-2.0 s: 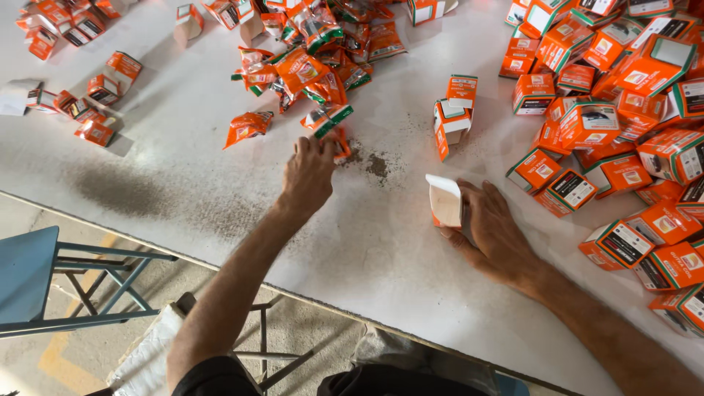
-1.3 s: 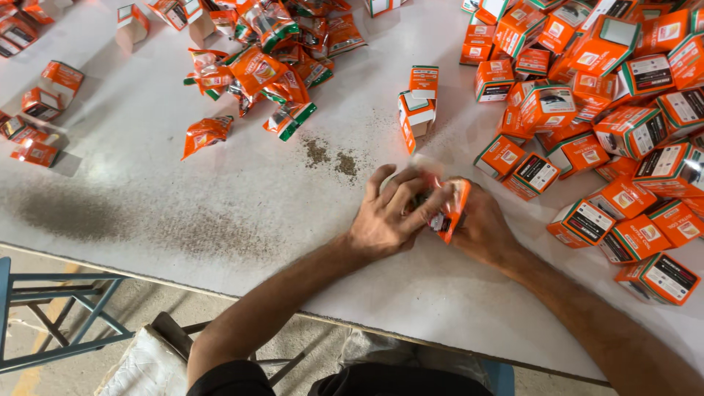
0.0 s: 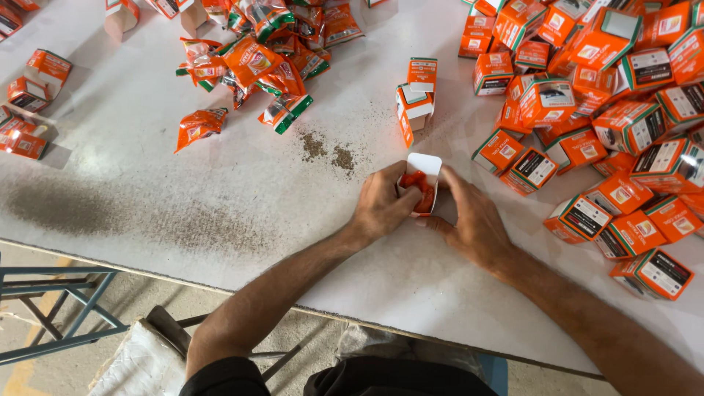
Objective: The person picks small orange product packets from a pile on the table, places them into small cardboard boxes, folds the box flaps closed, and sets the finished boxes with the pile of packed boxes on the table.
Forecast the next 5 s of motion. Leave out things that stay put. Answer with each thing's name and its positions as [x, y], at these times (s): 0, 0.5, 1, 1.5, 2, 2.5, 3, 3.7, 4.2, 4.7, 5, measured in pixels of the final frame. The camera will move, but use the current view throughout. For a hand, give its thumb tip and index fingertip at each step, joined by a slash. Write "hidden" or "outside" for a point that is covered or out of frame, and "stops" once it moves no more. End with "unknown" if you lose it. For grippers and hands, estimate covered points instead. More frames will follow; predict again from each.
small orange cardboard box: [419, 187] [419, 189] [422, 200] [423, 200] [595, 62] stops
small orange cardboard box: [414, 113] [414, 113] [414, 113] [414, 113] [407, 90] [429, 185] [418, 192] [417, 186] [416, 186] [414, 189] [416, 195]
orange product packet: [285, 112] [285, 112] [285, 112] [285, 112] [285, 112] [285, 112] [360, 169] [421, 193] [416, 191] hidden hidden
left hand: [415, 189]/[416, 183] [406, 180]/[419, 179] [419, 214]/[427, 191] [418, 225]/[428, 209] [397, 124]/[389, 102] [315, 120]/[313, 97] [351, 182]/[353, 161] [424, 207]/[423, 187] [413, 186]/[410, 181] [414, 179]/[414, 181] [419, 216]/[424, 188]
right hand: [418, 222]/[436, 176] [423, 221]/[425, 194] [424, 219]/[443, 188] [427, 219]/[432, 201] [448, 183]/[469, 136] [414, 208]/[431, 172] [425, 219]/[431, 179] [422, 219]/[423, 178] [421, 214]/[432, 175] [423, 213]/[425, 187] [425, 213]/[438, 186]

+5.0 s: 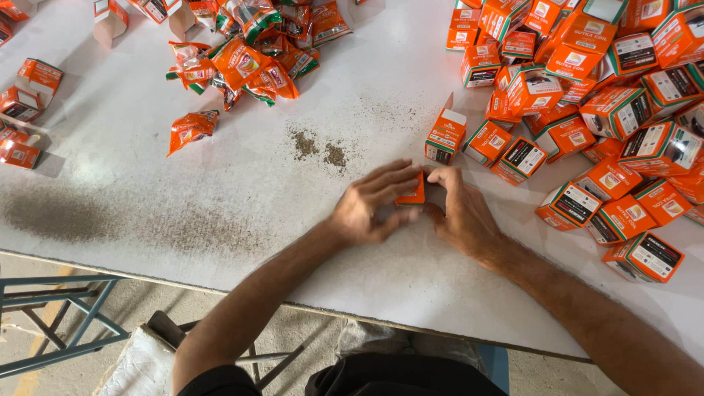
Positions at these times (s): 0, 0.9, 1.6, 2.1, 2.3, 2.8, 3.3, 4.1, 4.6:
small orange cardboard box: [410, 189] [510, 96] [577, 149] stops
small orange cardboard box: [445, 135] [445, 135] [431, 162] [429, 170] [425, 175] [438, 189] [424, 177] [419, 179] [423, 185]
orange product packet: [271, 81] [271, 81] [285, 100] [293, 111] [293, 109] [426, 191] [420, 180] [418, 193] hidden
left hand: [413, 209]/[417, 181] [411, 182]/[404, 145] [323, 108]/[304, 78] [313, 135]/[293, 100] [312, 133]/[298, 99] [415, 204]/[416, 167] [429, 180]/[419, 159] [413, 172]/[418, 173] [425, 205]/[429, 180]
right hand: [420, 206]/[432, 178] [489, 140]/[501, 121] [427, 187]/[448, 146] [425, 195]/[438, 152] [426, 198]/[434, 158] [424, 210]/[427, 169] [423, 210]/[426, 171] [433, 205]/[427, 174] [430, 204]/[446, 174]

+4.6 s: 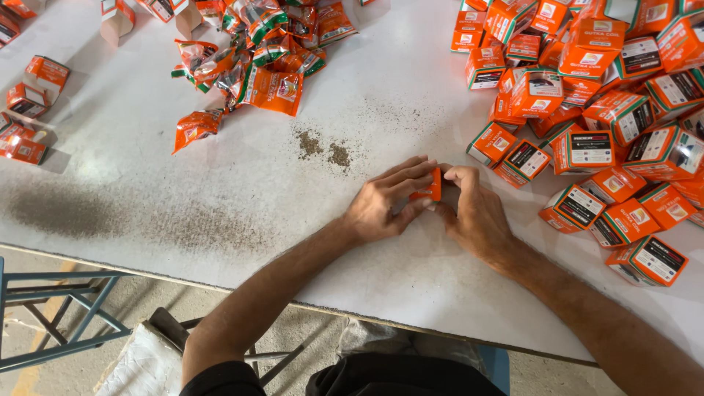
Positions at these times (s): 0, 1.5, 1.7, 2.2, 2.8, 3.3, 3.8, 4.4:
small orange cardboard box: [427, 185] [446, 92] stops
orange product packet: [273, 90] [308, 96] [364, 117] stops
heap of orange product packets: [264, 40] [286, 32] [302, 42] [311, 80] stops
bunch of empty orange boxes: hidden outside outside outside outside [322, 35] [333, 43] [333, 43]
small orange cardboard box: hidden hidden hidden hidden hidden outside outside [462, 205]
left hand: [429, 205]/[434, 180] [255, 62]/[244, 46] [235, 54]/[236, 46] outside/[110, 2] outside [299, 11]/outside [360, 112]/[345, 76] [427, 214]/[416, 169]
right hand: [434, 204]/[451, 175] [418, 222]/[411, 178] [421, 228]/[418, 180] outside outside outside [377, 56]/outside [456, 230]/[456, 184]

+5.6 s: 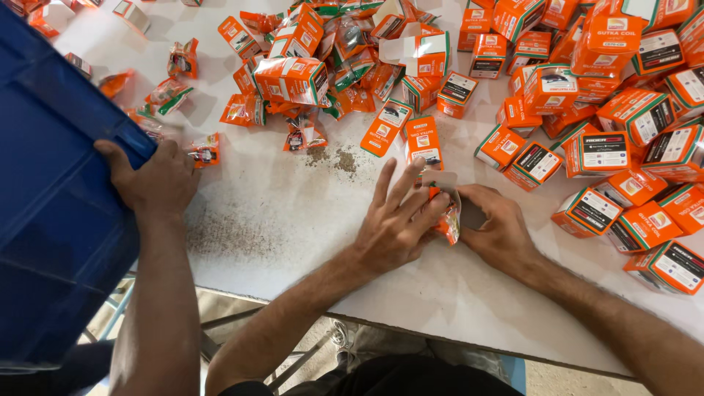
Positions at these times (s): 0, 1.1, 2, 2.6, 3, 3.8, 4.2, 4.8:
small orange cardboard box: [458, 207] [439, 199] [437, 206] [578, 231] stops
small orange cardboard box: [424, 143] [424, 143] [424, 143] [441, 155] [432, 199] [433, 210] [435, 208] [440, 209]
orange product packet: [305, 134] [305, 134] [305, 134] [305, 134] [304, 126] [392, 179] [364, 189] [442, 221]
left hand: [439, 224]/[445, 198] [439, 193]/[438, 190] [431, 224]/[436, 210] [444, 165]/[436, 146] [328, 151]/[325, 113] [392, 189]/[393, 175] [364, 203]/[371, 182] [435, 230]/[439, 203]
right hand: [448, 229]/[451, 190] [449, 226]/[449, 193] [455, 228]/[449, 209] [468, 209]/[470, 164] [443, 227]/[461, 173] [435, 239]/[444, 199] [440, 238]/[454, 196] [445, 238]/[447, 201]

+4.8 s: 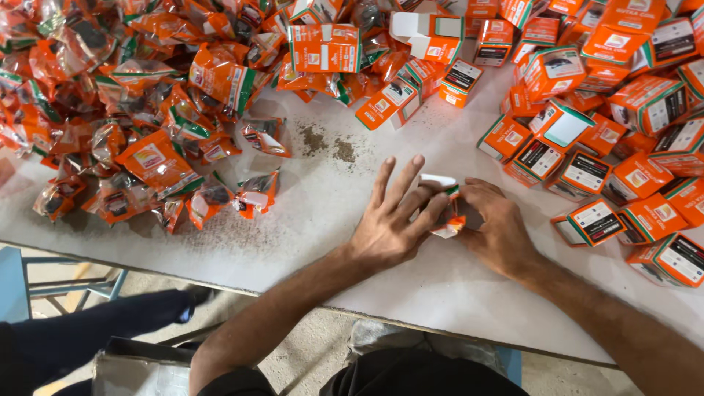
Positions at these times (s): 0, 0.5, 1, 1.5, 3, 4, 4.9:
small orange cardboard box: [442, 201] [438, 196] [434, 195] [436, 202] [500, 141] stops
orange product packet: [445, 213] [440, 203] [433, 203] hidden hidden hidden hidden
small orange cardboard box: [388, 105] [388, 105] [388, 105] [388, 105] [448, 180] [443, 187] [436, 187]
orange product packet: hidden hidden hidden hidden [355, 68] [439, 213] [432, 189]
left hand: [436, 222]/[441, 195] [434, 200]/[423, 180] [415, 204]/[432, 190] [433, 224]/[440, 194] [361, 93]/[362, 68] [436, 213]/[451, 191] [440, 182]/[441, 173]
right hand: [445, 231]/[449, 193] [440, 227]/[457, 179] [452, 224]/[440, 190] [439, 221]/[457, 191] [442, 207]/[457, 164] [447, 221]/[445, 181] [437, 219]/[458, 180]

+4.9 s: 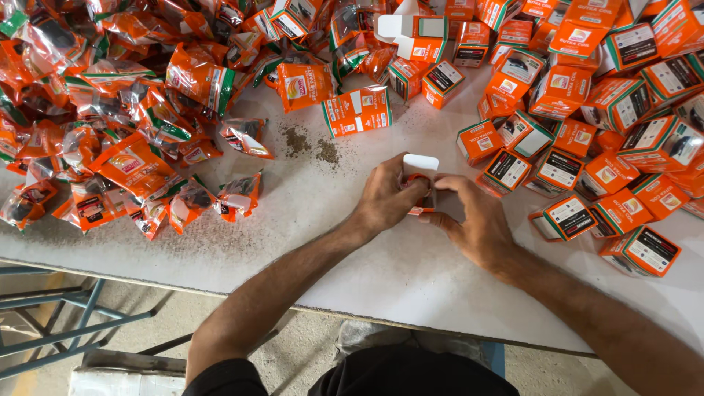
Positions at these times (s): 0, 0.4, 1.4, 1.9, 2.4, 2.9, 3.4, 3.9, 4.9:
small orange cardboard box: [419, 187] [420, 187] [429, 197] [515, 93] [560, 50] stops
small orange cardboard box: [357, 111] [357, 111] [357, 111] [357, 111] [425, 186] [425, 187] [429, 181] [425, 178] [419, 188]
orange product packet: [305, 85] [305, 85] [305, 85] [305, 85] [305, 85] [331, 112] [423, 192] [420, 182] hidden
left hand: [423, 182]/[424, 173] [413, 178]/[424, 179] [422, 215]/[417, 212] [372, 149]/[360, 108] [344, 144]/[361, 113] [347, 125]/[353, 102] [421, 213]/[426, 184] [424, 186]/[424, 171] [418, 187]/[424, 174]
right hand: [420, 218]/[441, 179] [429, 218]/[428, 191] [429, 214]/[442, 181] [487, 145]/[511, 118] [426, 203]/[431, 162] [425, 214]/[431, 176] [428, 213]/[436, 180] [418, 214]/[433, 181] [430, 216]/[429, 190]

